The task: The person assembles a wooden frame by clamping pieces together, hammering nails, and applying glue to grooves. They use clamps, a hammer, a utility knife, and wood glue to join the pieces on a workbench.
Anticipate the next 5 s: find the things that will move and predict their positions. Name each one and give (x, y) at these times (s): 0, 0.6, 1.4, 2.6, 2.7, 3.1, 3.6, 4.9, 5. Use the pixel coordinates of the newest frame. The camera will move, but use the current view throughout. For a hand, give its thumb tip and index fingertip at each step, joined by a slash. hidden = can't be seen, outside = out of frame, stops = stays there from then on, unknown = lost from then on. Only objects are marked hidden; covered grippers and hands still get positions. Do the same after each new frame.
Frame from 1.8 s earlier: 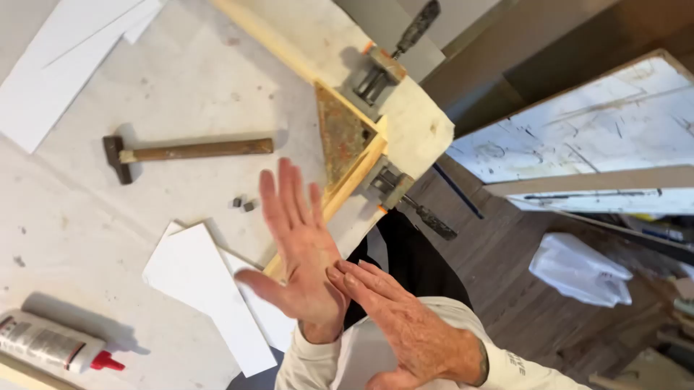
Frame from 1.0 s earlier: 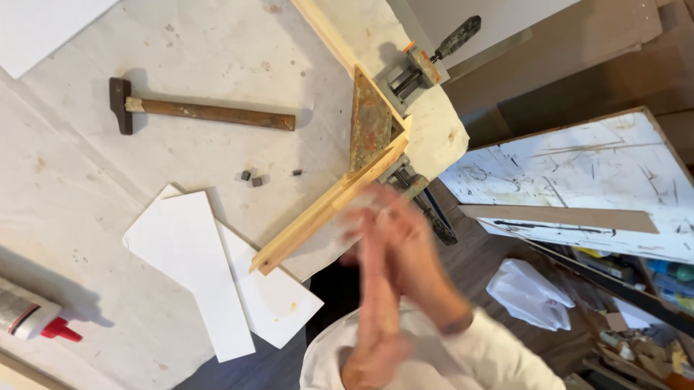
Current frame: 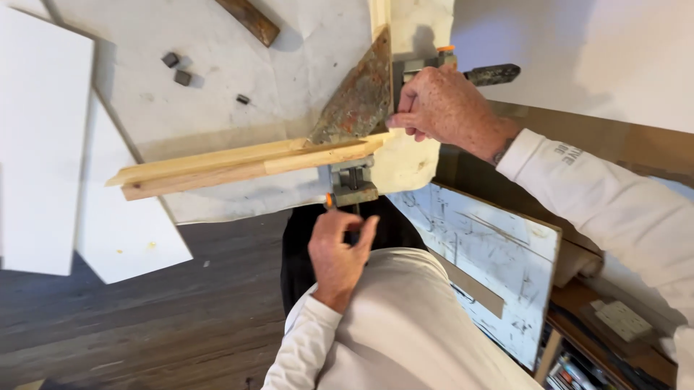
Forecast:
black clamp screw handle: (358, 230) (361, 247) (360, 233) stops
left hand: (374, 217)/(360, 227) (357, 233)/(329, 225) (381, 226)/(363, 242) (371, 222)/(365, 239) (374, 222)/(366, 239) (381, 218)/(368, 236) (376, 221)/(366, 232) (386, 220)/(376, 229) (380, 221)/(372, 228)
right hand: (388, 127)/(404, 127) (393, 128)/(410, 127) (387, 129)/(411, 133) (391, 126)/(418, 130) (396, 136)/(417, 133) (450, 157)/(445, 134) (407, 158)/(433, 129) (474, 195)/(450, 190) (450, 193)/(427, 179)

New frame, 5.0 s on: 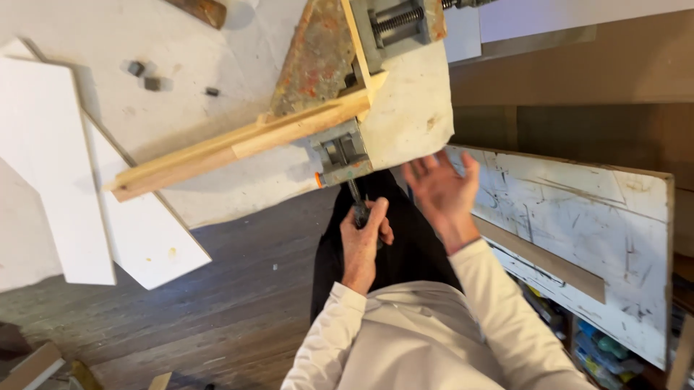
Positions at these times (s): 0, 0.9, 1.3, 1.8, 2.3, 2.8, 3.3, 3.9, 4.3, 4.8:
small strip of nails: (213, 92) (213, 92) (213, 92) (233, 125) (261, 169) (250, 233) (266, 274) (256, 275) (229, 163) (209, 77)
small metal nail: hidden hidden hidden hidden hidden hidden hidden (206, 312) (301, 148) (282, 140)
left hand: (385, 201)/(381, 210) outside outside (218, 94)/(211, 92) (230, 195)/(225, 159) (212, 291)/(205, 243) (222, 345)/(211, 288) (207, 329)/(209, 281) (226, 107)/(217, 92) (208, 122)/(215, 104)
right hand: (467, 154)/(436, 144) outside/(178, 379) outside/(196, 358) (284, 326)/(315, 333) (223, 195)/(199, 164) (208, 278)/(187, 278) (217, 322)/(198, 322) (205, 319)/(191, 309) (313, 146)/(309, 160) (278, 150)/(298, 166)

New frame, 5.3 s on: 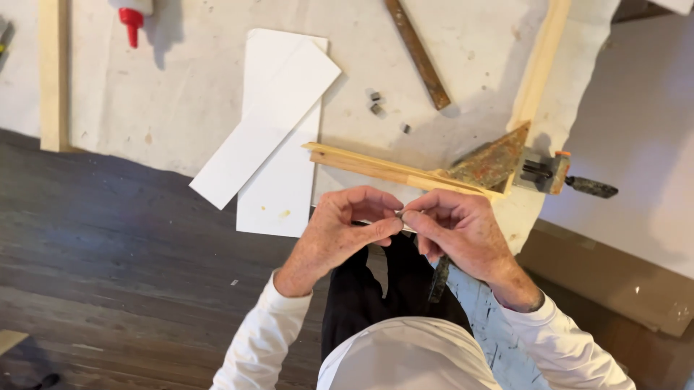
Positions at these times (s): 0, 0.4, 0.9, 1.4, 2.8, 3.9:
wooden-handled hammer: (410, 41) (415, 51) (601, 140) (538, 155) (549, 247) (654, 279)
small metal nail: (400, 213) (408, 233) (471, 214) (520, 200) (516, 198) hidden
left hand: (403, 229)/(401, 205) (405, 237)/(407, 230) (507, 208)/(516, 205) (515, 199)/(522, 203) (505, 199)/(515, 200) (480, 208)/(512, 158)
right hand: (405, 218)/(405, 216) (411, 64)/(425, 44) (537, 195)/(549, 187) (516, 198)/(532, 206) (563, 299)/(568, 265) (617, 336)/(608, 321)

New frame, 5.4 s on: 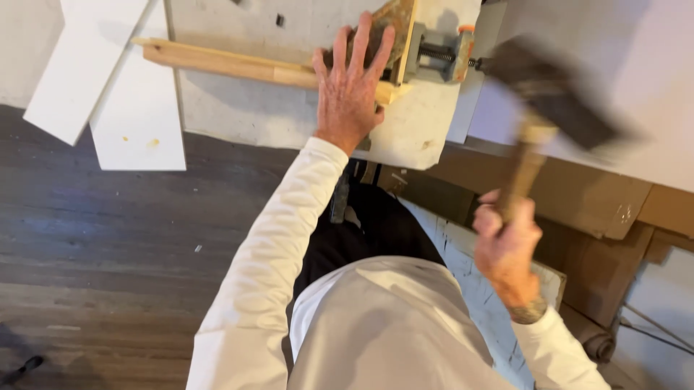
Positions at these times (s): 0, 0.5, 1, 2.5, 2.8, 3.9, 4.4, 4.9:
wooden-handled hammer: (529, 149) (457, 129) (588, 215) outside outside outside stops
black clamp screw handle: (503, 70) (503, 70) (503, 70) (503, 70) (503, 70) (491, 81) (506, 82) (507, 81)
left hand: (377, 105)/(390, 29) (380, 109)/(391, 30) (376, 107)/(386, 31) (296, 196)/(311, 193) (357, 196)/(343, 188) (367, 198)/(353, 213) (362, 205)/(342, 196) (340, 208)/(357, 216)
right hand: (492, 212)/(491, 198) (468, 193)/(468, 187) (503, 226)/(479, 224) outside outside (482, 91)/(495, 83) (526, 41)/(498, 114) (507, 98)/(519, 75)

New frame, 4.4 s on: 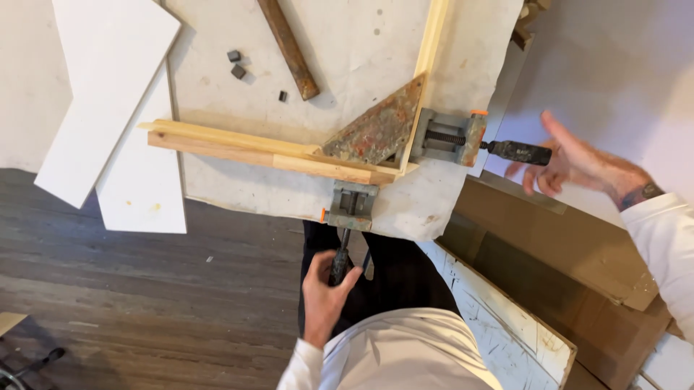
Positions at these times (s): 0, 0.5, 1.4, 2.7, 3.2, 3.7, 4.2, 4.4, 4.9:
rusty triangular metal plate: (382, 128) (382, 128) (382, 128) (382, 128) (382, 128) (382, 128) (371, 53) (368, 55) (358, 76)
left hand: (358, 270)/(339, 256) (337, 265)/(353, 277) (331, 267)/(361, 271) (373, 171)/(299, 141) (293, 157)/(297, 149) (339, 178)/(319, 123) (380, 104)/(345, 25) (380, 96)/(353, 31) (342, 185)/(340, 136)
right hand: (546, 113)/(510, 181) (521, 166)/(536, 143) (530, 163)/(543, 144) (535, 148)/(528, 134) (536, 148)/(530, 142) (540, 145)/(533, 137) (561, 120)/(552, 117) (519, 91)/(527, 50) (431, 31)/(435, 33)

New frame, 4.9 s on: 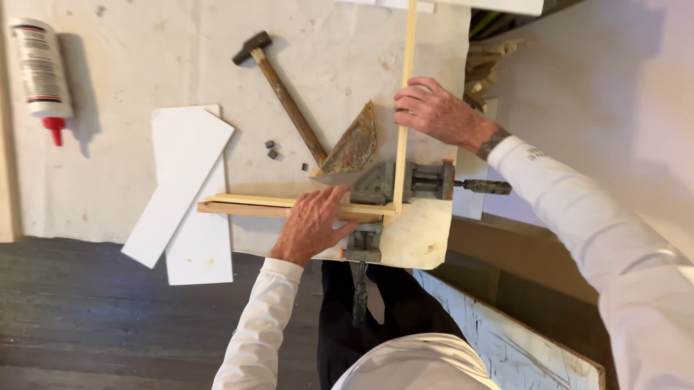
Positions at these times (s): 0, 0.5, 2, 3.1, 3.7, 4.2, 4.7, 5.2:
L-shaped pale wooden frame piece: (400, 179) (244, 232) outside outside outside (17, 116) (23, 126) (23, 126)
yellow and black utility knife: hidden outside outside outside outside outside outside (206, 242)
left hand: (353, 226)/(347, 190) (150, 340)/(42, 313) unknown
right hand: (399, 115)/(402, 116) (355, 148)/(264, 102) outside outside outside (50, 159)/(37, 162) (66, 268)/(89, 281) (203, 253)/(180, 227)

